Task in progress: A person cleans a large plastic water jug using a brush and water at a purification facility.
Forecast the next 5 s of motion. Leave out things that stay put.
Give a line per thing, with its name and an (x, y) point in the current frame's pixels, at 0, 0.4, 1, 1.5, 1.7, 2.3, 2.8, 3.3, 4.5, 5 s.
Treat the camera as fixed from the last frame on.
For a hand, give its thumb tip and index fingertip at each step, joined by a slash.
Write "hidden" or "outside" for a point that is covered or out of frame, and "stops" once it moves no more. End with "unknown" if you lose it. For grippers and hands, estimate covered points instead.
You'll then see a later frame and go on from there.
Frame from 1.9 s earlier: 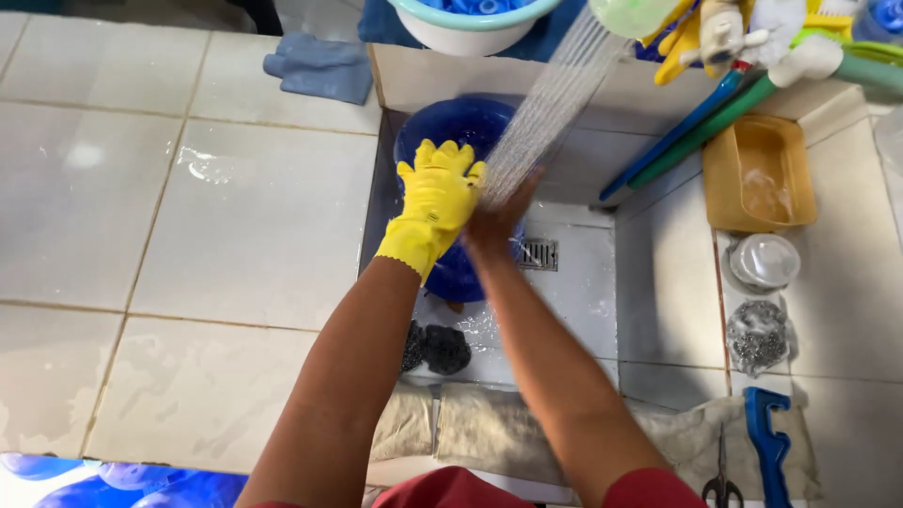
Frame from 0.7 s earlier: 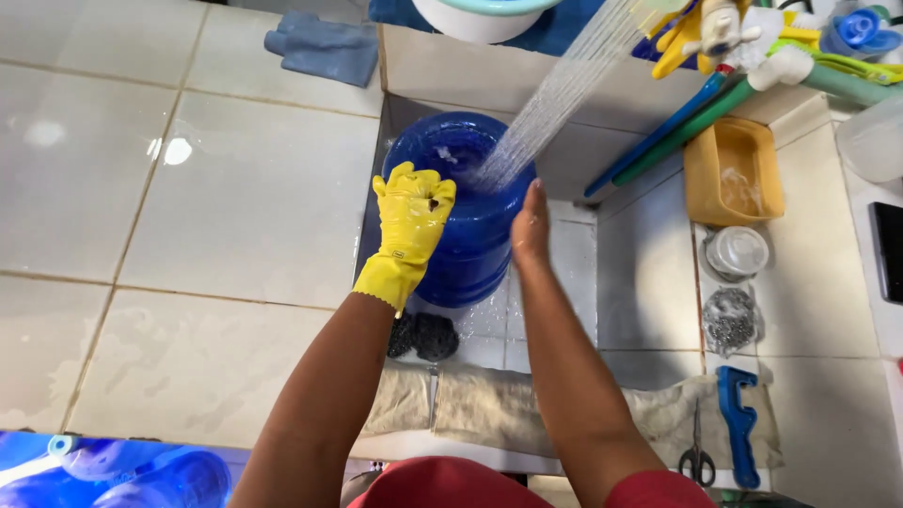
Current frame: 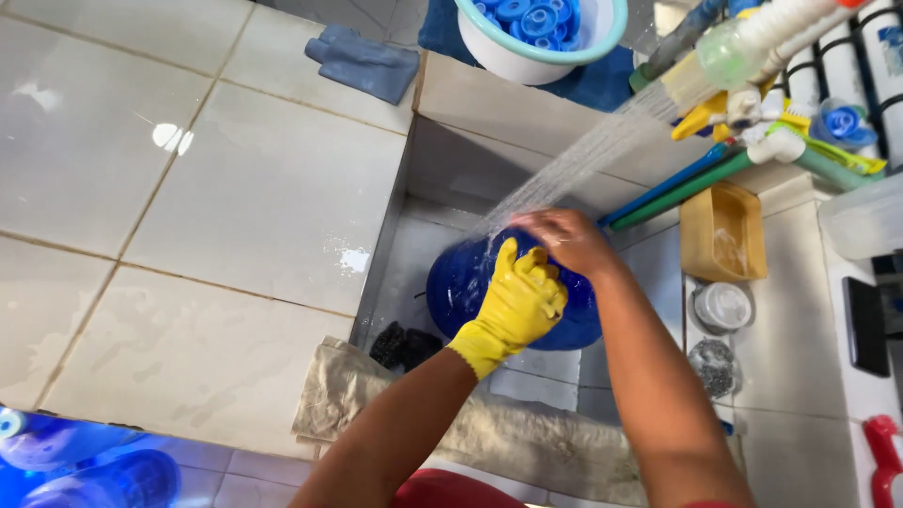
large blue plastic water jug: (514, 289) (520, 256) (485, 207) (492, 245) (500, 252) (496, 265) (494, 252) (534, 251) (469, 213) (489, 276)
left hand: (558, 294)/(546, 298) (569, 212)/(563, 231) (471, 201)/(494, 166) (499, 237)/(490, 232) (507, 248)/(498, 234) (453, 215)/(481, 211) (499, 224)/(486, 205) (534, 205)/(523, 205) (460, 202)/(469, 188) (444, 261)/(481, 277)
right hand: (524, 225)/(518, 231) (583, 252)/(592, 240) (518, 182)/(525, 175) (552, 187)/(555, 180) (512, 218)/(522, 209) (536, 219)/(546, 206) (540, 252)/(537, 237) (558, 266)/(556, 247) (497, 232)/(519, 207) (484, 202)/(480, 194)

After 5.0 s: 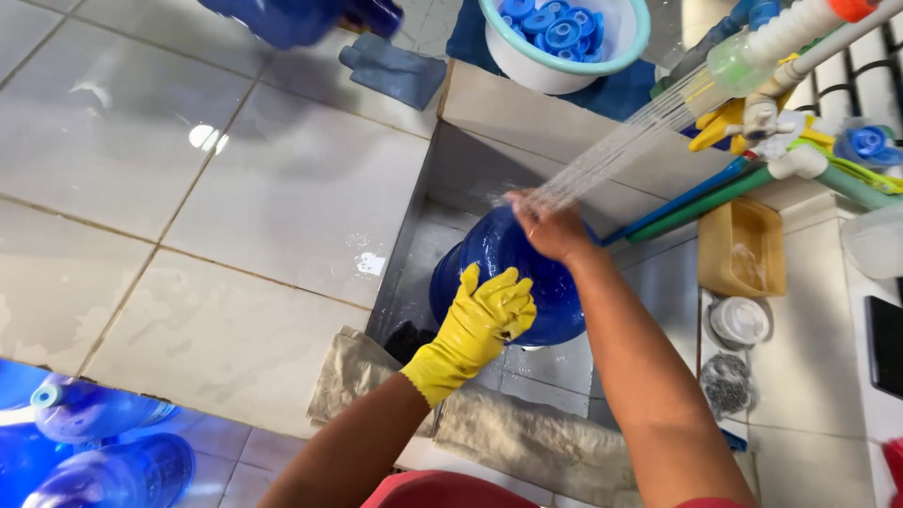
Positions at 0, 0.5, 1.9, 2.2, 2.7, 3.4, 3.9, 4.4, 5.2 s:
large blue plastic water jug: (514, 279) (529, 276) (530, 218) (529, 214) (506, 232) (529, 269) (555, 243) (570, 280) (543, 296)
white faucet handle: (759, 126) (759, 126) (759, 126) (759, 126) (759, 126) (759, 126) (786, 121) (769, 129) (769, 129)
left hand: (472, 262)/(507, 278) (569, 278)/(566, 267) (538, 193)/(534, 181) (539, 193)/(534, 167) (512, 219)/(497, 220) (568, 272)/(560, 275) (563, 220)/(562, 197) (581, 295)/(579, 295) (459, 287)/(463, 271)
right hand: (511, 208)/(508, 201) (565, 295)/(569, 278) (541, 210)/(542, 187) (509, 225)/(531, 193) (565, 201)/(572, 196) (638, 178)/(641, 171) (789, 105)/(772, 120) (598, 306)/(630, 296) (589, 306)/(627, 288)

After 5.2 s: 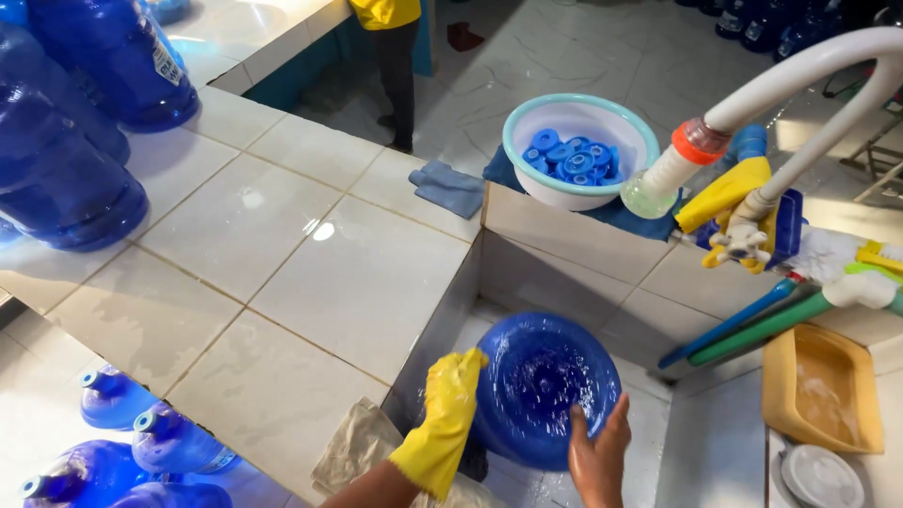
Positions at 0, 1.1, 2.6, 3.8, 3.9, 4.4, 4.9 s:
large blue plastic water jug: (542, 391) (512, 364) (510, 332) (520, 343) (524, 366) (539, 317) (514, 295)
left hand: (467, 372)/(474, 356) (465, 333)/(451, 312) (493, 309)/(485, 304) (505, 327)/(499, 315) (522, 358)/(518, 342) (566, 286)/(571, 272) (531, 266)/(515, 268)
right hand: (574, 404)/(627, 394) (548, 382)/(594, 363) (562, 343)/(598, 334) (580, 289)/(592, 298) (523, 287)/(545, 299) (592, 305)/(589, 306) (511, 303)/(551, 314)

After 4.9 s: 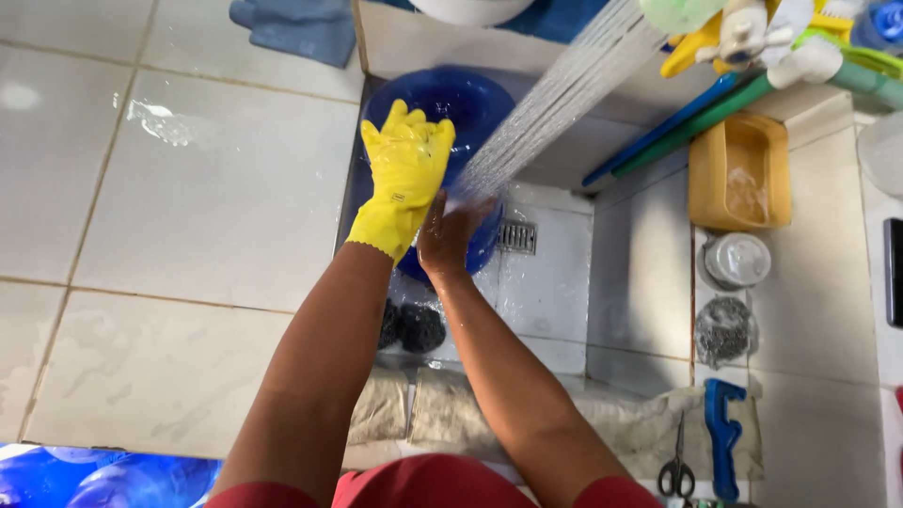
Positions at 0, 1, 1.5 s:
large blue plastic water jug: (437, 172) (527, 300) (577, 291)
left hand: (450, 131)/(430, 136) (428, 264)/(419, 262) (425, 180)/(472, 211)
right hand: (437, 183)/(483, 180) (637, 247)/(629, 269) (744, 272)/(698, 254)

